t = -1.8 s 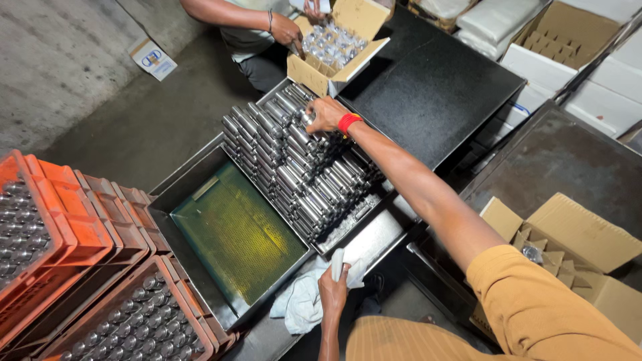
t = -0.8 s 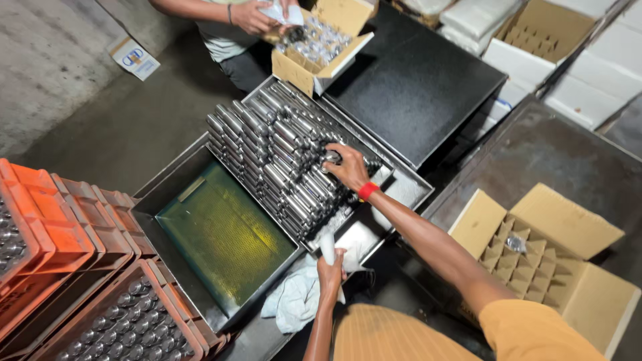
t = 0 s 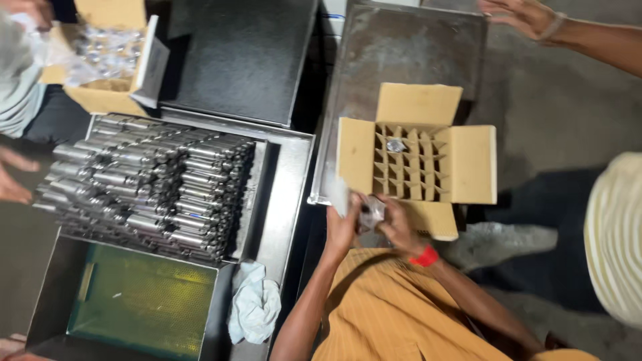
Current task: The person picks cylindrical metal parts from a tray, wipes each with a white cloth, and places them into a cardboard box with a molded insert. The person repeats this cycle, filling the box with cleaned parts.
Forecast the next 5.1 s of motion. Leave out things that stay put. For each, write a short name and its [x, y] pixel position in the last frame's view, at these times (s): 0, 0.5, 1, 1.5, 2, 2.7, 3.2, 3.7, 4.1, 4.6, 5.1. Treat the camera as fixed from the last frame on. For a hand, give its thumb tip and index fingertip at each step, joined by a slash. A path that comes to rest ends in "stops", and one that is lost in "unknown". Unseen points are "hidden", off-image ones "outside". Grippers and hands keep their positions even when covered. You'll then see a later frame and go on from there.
bundle of white plastic sleeves: [339, 196] [333, 207] [323, 214] [349, 246] [325, 329] outside outside outside outside [293, 360] [141, 334]
cylindrical metal part: [371, 212] [392, 161] [374, 236] stops
left hand: [357, 198]/[363, 203] [354, 207]/[354, 205] [343, 212]/[341, 216] [356, 223]/[357, 224] [316, 304]/[316, 302] outside outside [306, 360]/[305, 354] outside/[329, 360] [277, 348]/[278, 332] [109, 327]/[114, 309]
right hand: [376, 219]/[379, 193] [401, 167]/[388, 152] [425, 168]/[425, 161] [393, 258]/[386, 257] [377, 267]/[366, 256] outside/[349, 355] [376, 360]/[364, 338] outside/[386, 358] outside [353, 348]/[344, 331] [316, 328]/[309, 313]

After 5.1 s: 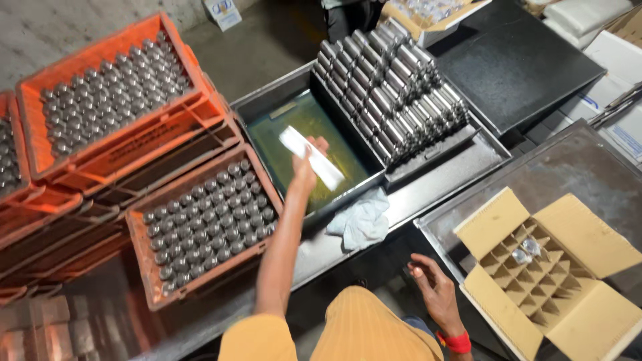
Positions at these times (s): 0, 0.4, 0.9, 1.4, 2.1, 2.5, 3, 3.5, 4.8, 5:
bundle of white plastic sleeves: [311, 157] [407, 251] [408, 255] [402, 223] [453, 246] [440, 221] [457, 212] [485, 255] [416, 220] [395, 213]
cardboard box with dividers: [542, 276] [542, 276] [542, 276] [542, 276] [542, 276] [526, 273] [537, 265] [541, 263] stops
clear plastic sleeve: hidden hidden [422, 268] [432, 250] [445, 278] [443, 250] [473, 246] [467, 281] [434, 232] [411, 226]
left hand: [309, 133]/[315, 128] [417, 238]/[418, 240] [408, 266]/[404, 258] [421, 226]/[416, 226] [467, 256]/[476, 257] [437, 224]/[441, 220] [467, 218]/[470, 212] [489, 268]/[508, 244] [421, 224]/[430, 218] [399, 220]/[404, 215]
right hand: [416, 270]/[414, 257] [418, 257]/[421, 250] [428, 266]/[429, 262] [434, 237]/[437, 250] [450, 269]/[440, 273] [585, 332]/[610, 342] [559, 329]/[570, 332] [476, 282]/[472, 289] [465, 194]/[463, 192] [405, 154]/[408, 143]

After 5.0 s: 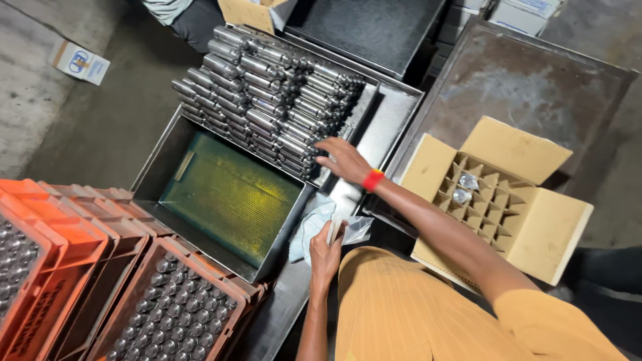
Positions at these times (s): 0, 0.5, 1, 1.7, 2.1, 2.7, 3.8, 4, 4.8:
bundle of white plastic sleeves: [335, 225] [320, 228] [340, 203] [425, 203] [394, 230] [373, 219] [306, 212] [306, 215] [393, 207]
cylindrical metal part: hidden [288, 134] [382, 176] [456, 220] [479, 188] stops
cylindrical metal part: hidden hidden hidden hidden hidden hidden hidden [296, 124] [414, 216]
clear plastic sleeve: [355, 230] [338, 229] [362, 200] [453, 218] [478, 188] hidden hidden hidden hidden
clear plastic sleeve: hidden hidden hidden hidden hidden [383, 207] [327, 221] [329, 222] [386, 204]
left hand: [341, 230]/[344, 222] [326, 233]/[327, 227] [349, 201]/[348, 194] [442, 210]/[431, 196] [416, 217]/[411, 211] [388, 219]/[386, 208] [324, 215]/[318, 208] [317, 212]/[319, 214] [393, 209]/[399, 198]
right hand: [317, 157]/[316, 143] [283, 141]/[285, 138] [386, 188]/[398, 178] [456, 230]/[476, 211] [486, 195]/[478, 179] [398, 226]/[397, 226] [310, 155]/[316, 160] [288, 135]/[293, 125] [404, 226]/[415, 211]

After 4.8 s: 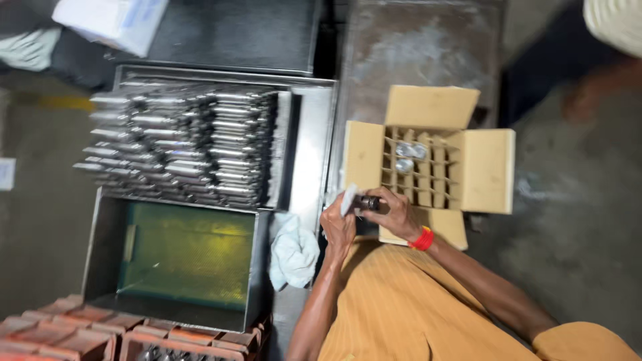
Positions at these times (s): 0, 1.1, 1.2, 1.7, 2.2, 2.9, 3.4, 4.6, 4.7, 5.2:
bundle of white plastic sleeves: [348, 201] [363, 214] [358, 215] [348, 206] [325, 222] [286, 245] [291, 236] [342, 226] stops
cylindrical metal part: [368, 203] [419, 168] stops
cylindrical metal part: hidden hidden hidden hidden hidden [229, 146] [233, 160] [396, 183] [396, 182] [403, 180]
clear plastic sleeve: [341, 201] [417, 168] hidden hidden hidden hidden hidden hidden hidden hidden
clear plastic sleeve: hidden hidden hidden [363, 212] [356, 241] [306, 242] [312, 236] [392, 183] [393, 183] hidden
left hand: [349, 202]/[350, 190] [363, 199]/[363, 191] [353, 200]/[355, 191] [347, 212]/[347, 209] [333, 222]/[333, 209] [295, 241]/[295, 241] [299, 234]/[301, 234] [353, 208]/[352, 206] [352, 211]/[347, 206] [336, 218]/[333, 205]
right hand: [365, 214]/[369, 196] [419, 169]/[416, 166] [410, 182]/[408, 178] [375, 205]/[377, 198] [332, 229]/[346, 238] [226, 163]/[225, 144] [236, 170]/[231, 151] [412, 190]/[398, 173] [412, 183]/[401, 173] [389, 214]/[386, 210]

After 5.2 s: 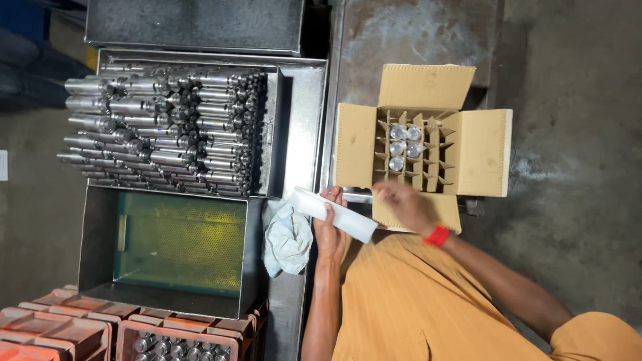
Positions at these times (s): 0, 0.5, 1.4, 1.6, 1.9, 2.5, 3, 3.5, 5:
bundle of white plastic sleeves: [335, 214] [330, 203] [267, 237] [266, 241] [269, 234] [358, 211] [344, 176] [353, 194] [270, 230]
cylindrical metal part: hidden hidden hidden [162, 154] [197, 164] [362, 194] [414, 166] [413, 164] hidden
clear plastic sleeve: hidden [339, 211] [290, 233] [293, 236] [297, 234] [337, 187] [410, 166] [410, 164] hidden
left hand: [329, 204]/[327, 191] [323, 214]/[325, 206] [279, 234]/[275, 228] [277, 234]/[280, 233] [280, 230]/[288, 229] [361, 202]/[359, 194] [367, 177]/[363, 177] [353, 184]/[354, 175] [285, 233]/[283, 220]
right hand: [383, 199]/[380, 194] [343, 203]/[348, 197] [175, 175]/[174, 153] [171, 158]/[170, 149] [207, 171]/[210, 155] [376, 190]/[375, 182] [412, 178]/[410, 161] [409, 173]/[405, 169] [194, 133]/[207, 132]

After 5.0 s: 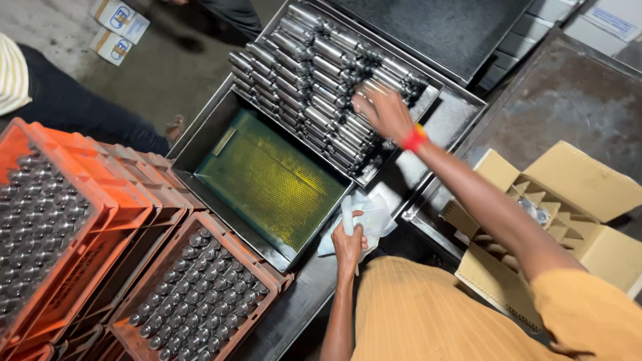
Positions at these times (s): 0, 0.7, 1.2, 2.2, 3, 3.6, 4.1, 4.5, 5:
bundle of white plastic sleeves: [347, 216] [361, 199] [498, 247] [532, 277] [463, 222] [432, 240] [407, 226] [374, 215] [356, 205]
cylindrical metal part: [363, 95] [410, 191] [525, 256] [528, 264] [543, 228] [556, 236] stops
clear plastic sleeve: [373, 221] [383, 206] [511, 202] [527, 230] [543, 228] [556, 238] stops
clear plastic sleeve: hidden hidden hidden hidden hidden hidden [419, 241] [390, 237] [373, 215]
left hand: [359, 226]/[362, 214] [377, 197]/[378, 199] [484, 245]/[519, 234] [508, 264]/[538, 258] [482, 239]/[476, 235] [448, 225]/[442, 222] [411, 233]/[407, 220] [379, 224]/[379, 217] [363, 217]/[361, 202]
right hand: [355, 99]/[360, 104] [406, 199]/[416, 184] [501, 261]/[535, 261] [515, 267]/[534, 263] [532, 232]/[537, 216] [454, 260]/[455, 252] [426, 245]/[429, 248] [398, 234]/[404, 232] [379, 212]/[386, 211]

